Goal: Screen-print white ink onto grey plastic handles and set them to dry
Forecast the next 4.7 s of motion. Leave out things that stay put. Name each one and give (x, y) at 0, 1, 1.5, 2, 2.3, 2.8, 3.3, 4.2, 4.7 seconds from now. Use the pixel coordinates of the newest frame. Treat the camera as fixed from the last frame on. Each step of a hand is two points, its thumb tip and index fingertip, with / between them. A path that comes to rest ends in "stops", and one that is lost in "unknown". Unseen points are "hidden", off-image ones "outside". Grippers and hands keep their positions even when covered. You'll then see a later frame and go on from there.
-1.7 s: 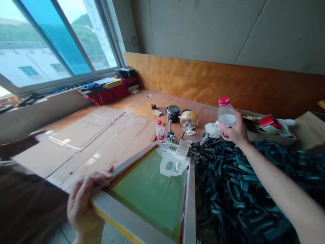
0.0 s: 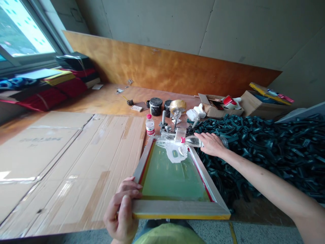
clear plastic bottle with red cap: (199, 141) (203, 113) (186, 112) stops
small ink-stained squeegee: (180, 135) (180, 135) (180, 135) (180, 135) (178, 139) (179, 143) (181, 146) (186, 152) (182, 144)
right hand: (203, 146)/(195, 134) (199, 114)/(204, 109) (183, 114)/(187, 110) (205, 111)/(205, 108) (180, 141)/(179, 137) (179, 144)/(180, 144) (183, 148)/(182, 146) (189, 153)/(188, 156) (183, 144)/(183, 144)

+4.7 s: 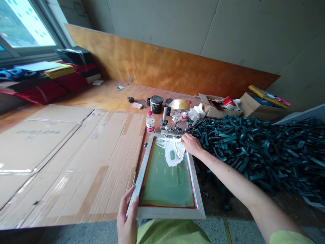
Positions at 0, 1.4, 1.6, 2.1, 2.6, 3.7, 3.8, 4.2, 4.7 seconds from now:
small ink-stained squeegee: (182, 142) (179, 143) (179, 143) (176, 143) (176, 144) (182, 142) stops
right hand: (182, 141)/(182, 142) (181, 143)/(180, 143) (180, 144)/(180, 143) (177, 145)/(178, 143) (177, 146)/(178, 144) (183, 143)/(182, 145) (183, 144)/(183, 146) (180, 145)/(180, 146) (183, 144)/(181, 146)

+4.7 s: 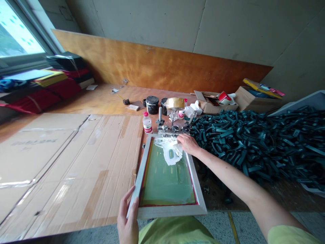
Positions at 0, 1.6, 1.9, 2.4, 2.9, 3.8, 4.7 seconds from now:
aluminium screen-printing frame with green mesh: (167, 174) (167, 173) (168, 174) (168, 173) (170, 164) (173, 142) (175, 142)
small ink-stained squeegee: (178, 142) (175, 141) (175, 140) (186, 134) stops
left hand: (136, 197)/(134, 189) (135, 197)/(134, 189) (135, 196)/(134, 188) (121, 205)/(133, 188) unknown
right hand: (181, 143)/(179, 144) (176, 143)/(175, 142) (176, 143)/(176, 140) (183, 130)/(181, 124) unknown

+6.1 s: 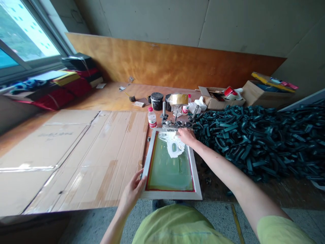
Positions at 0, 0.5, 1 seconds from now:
small ink-stained squeegee: (179, 133) (176, 138) (175, 141)
right hand: (179, 138)/(179, 135) (177, 139)/(176, 140) (179, 143)/(176, 144)

